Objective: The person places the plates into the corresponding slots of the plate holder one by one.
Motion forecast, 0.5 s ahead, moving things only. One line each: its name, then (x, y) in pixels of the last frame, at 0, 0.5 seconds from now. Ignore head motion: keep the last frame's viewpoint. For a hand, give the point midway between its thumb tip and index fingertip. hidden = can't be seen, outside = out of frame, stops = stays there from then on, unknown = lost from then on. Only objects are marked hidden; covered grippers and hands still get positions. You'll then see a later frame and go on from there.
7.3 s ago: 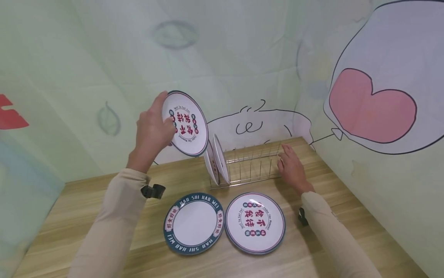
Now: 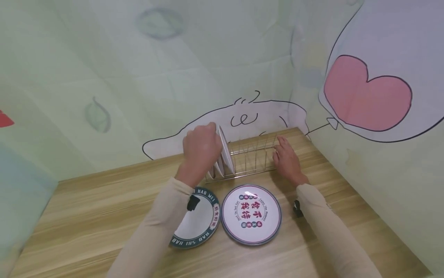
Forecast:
left hand: (206, 135) (176, 156)

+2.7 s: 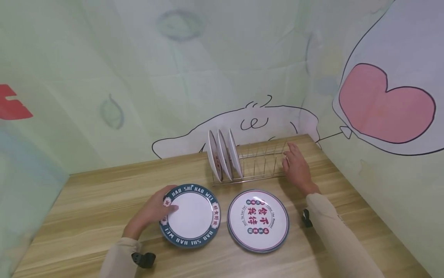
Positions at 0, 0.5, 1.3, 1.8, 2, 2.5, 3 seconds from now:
teal-rimmed plate: (190, 215) (185, 215) (179, 214) (176, 209) (175, 208) (175, 205) (176, 204)
left hand: (171, 195) (168, 193) (161, 191) (159, 186) (158, 184) (157, 181) (158, 179)

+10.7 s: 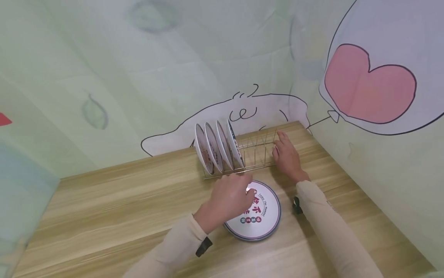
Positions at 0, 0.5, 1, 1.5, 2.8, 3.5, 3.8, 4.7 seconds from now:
large white plate with red characters: (252, 210) (252, 210) (252, 210) (250, 210) (251, 211) (254, 199) (261, 184) (250, 148)
left hand: (243, 187) (230, 198) (219, 203) (217, 198) (225, 192) (237, 173) (244, 160) (236, 127)

